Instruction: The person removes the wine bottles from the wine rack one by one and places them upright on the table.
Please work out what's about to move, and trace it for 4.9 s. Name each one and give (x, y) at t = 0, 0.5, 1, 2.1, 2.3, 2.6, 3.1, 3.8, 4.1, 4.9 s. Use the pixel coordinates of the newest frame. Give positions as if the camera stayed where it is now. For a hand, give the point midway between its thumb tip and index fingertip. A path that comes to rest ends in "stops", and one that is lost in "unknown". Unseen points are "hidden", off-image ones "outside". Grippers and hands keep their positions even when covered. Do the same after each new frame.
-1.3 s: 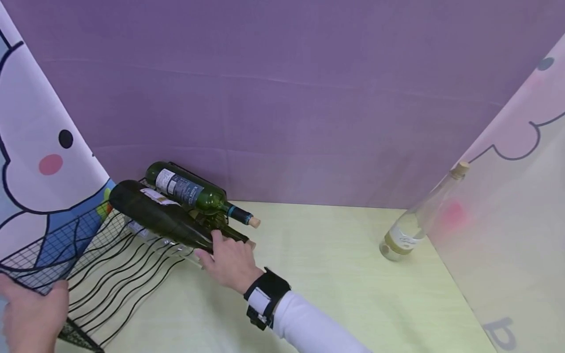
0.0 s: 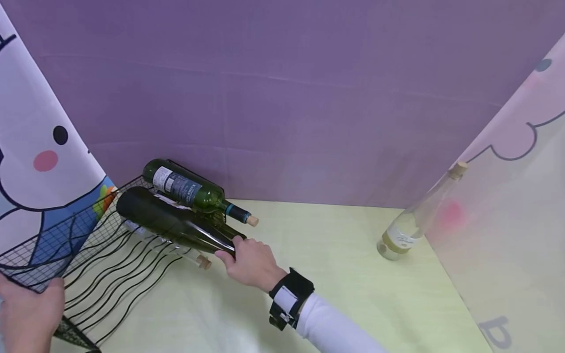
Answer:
tall dark green wine bottle: (179, 225) (186, 227) (193, 229) (202, 234) (202, 234) (204, 234) (208, 238) (203, 234) (207, 229) (221, 211)
right hand: (229, 249) (235, 252) (238, 248) (252, 258) (252, 258) (254, 259) (256, 262) (254, 259) (258, 256) (271, 245)

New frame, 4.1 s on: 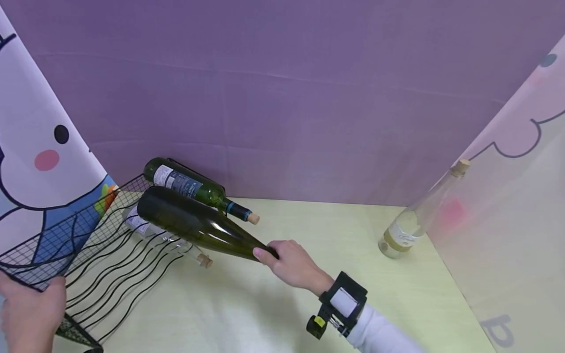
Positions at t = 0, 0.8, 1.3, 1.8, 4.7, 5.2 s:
tall dark green wine bottle: (207, 227) (222, 210) (238, 199) (252, 194) (310, 219) (309, 220)
right hand: (259, 254) (272, 243) (282, 235) (293, 232) (327, 241) (326, 242)

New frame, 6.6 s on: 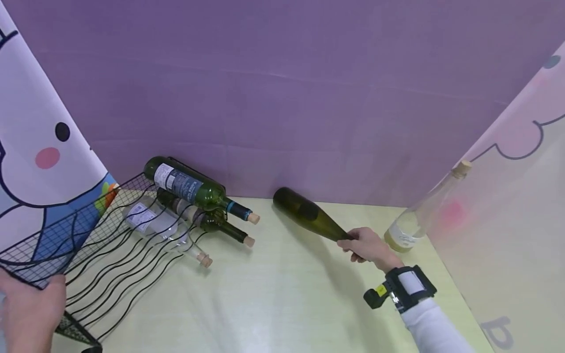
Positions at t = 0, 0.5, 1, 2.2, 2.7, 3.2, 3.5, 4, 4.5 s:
tall dark green wine bottle: (316, 218) (321, 207) (326, 205) (304, 210) (300, 207) (301, 205) stops
right hand: (333, 240) (348, 211) (360, 198) (289, 224) (285, 223) (290, 214) (293, 209) (296, 203) (301, 194)

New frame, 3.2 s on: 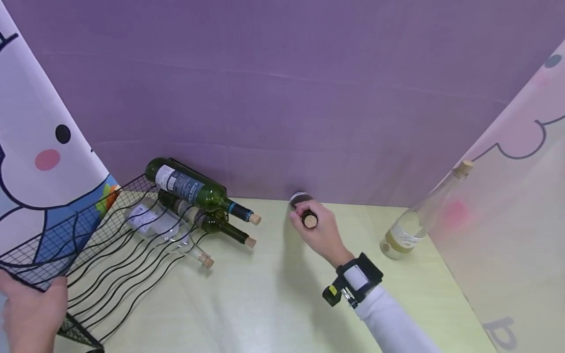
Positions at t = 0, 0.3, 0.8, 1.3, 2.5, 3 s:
tall dark green wine bottle: (303, 206) (304, 205) (305, 206) (306, 204) (317, 207) (317, 210)
right hand: (292, 215) (295, 210) (298, 204) (303, 195) (316, 177) (317, 171)

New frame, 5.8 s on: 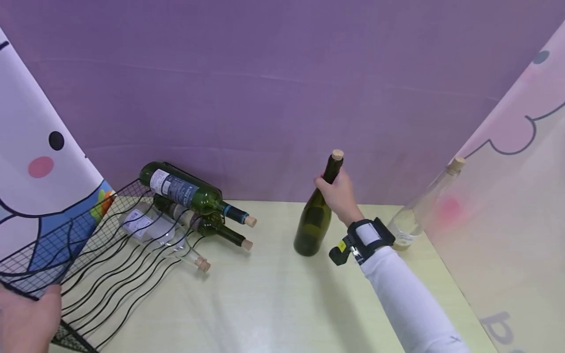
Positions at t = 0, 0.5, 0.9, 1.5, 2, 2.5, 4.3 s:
tall dark green wine bottle: (318, 212) (320, 213) (329, 214) (342, 215) (355, 218) (371, 220) (419, 242)
right hand: (315, 176) (319, 176) (327, 178) (342, 180) (356, 182) (374, 184) (429, 196)

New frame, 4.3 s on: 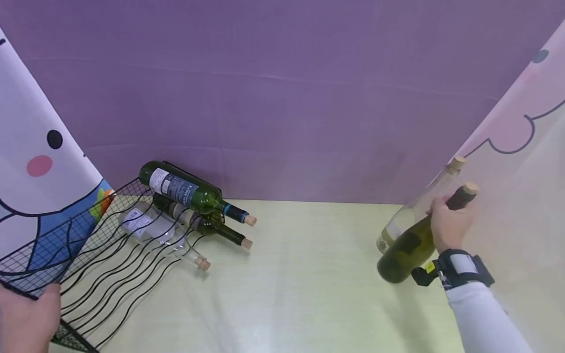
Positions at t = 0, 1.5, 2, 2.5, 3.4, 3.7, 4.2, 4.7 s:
tall dark green wine bottle: (419, 241) (436, 244) stops
right hand: (429, 195) (450, 195) (468, 184) (470, 165) (385, 148) (331, 145) (265, 172) (240, 197)

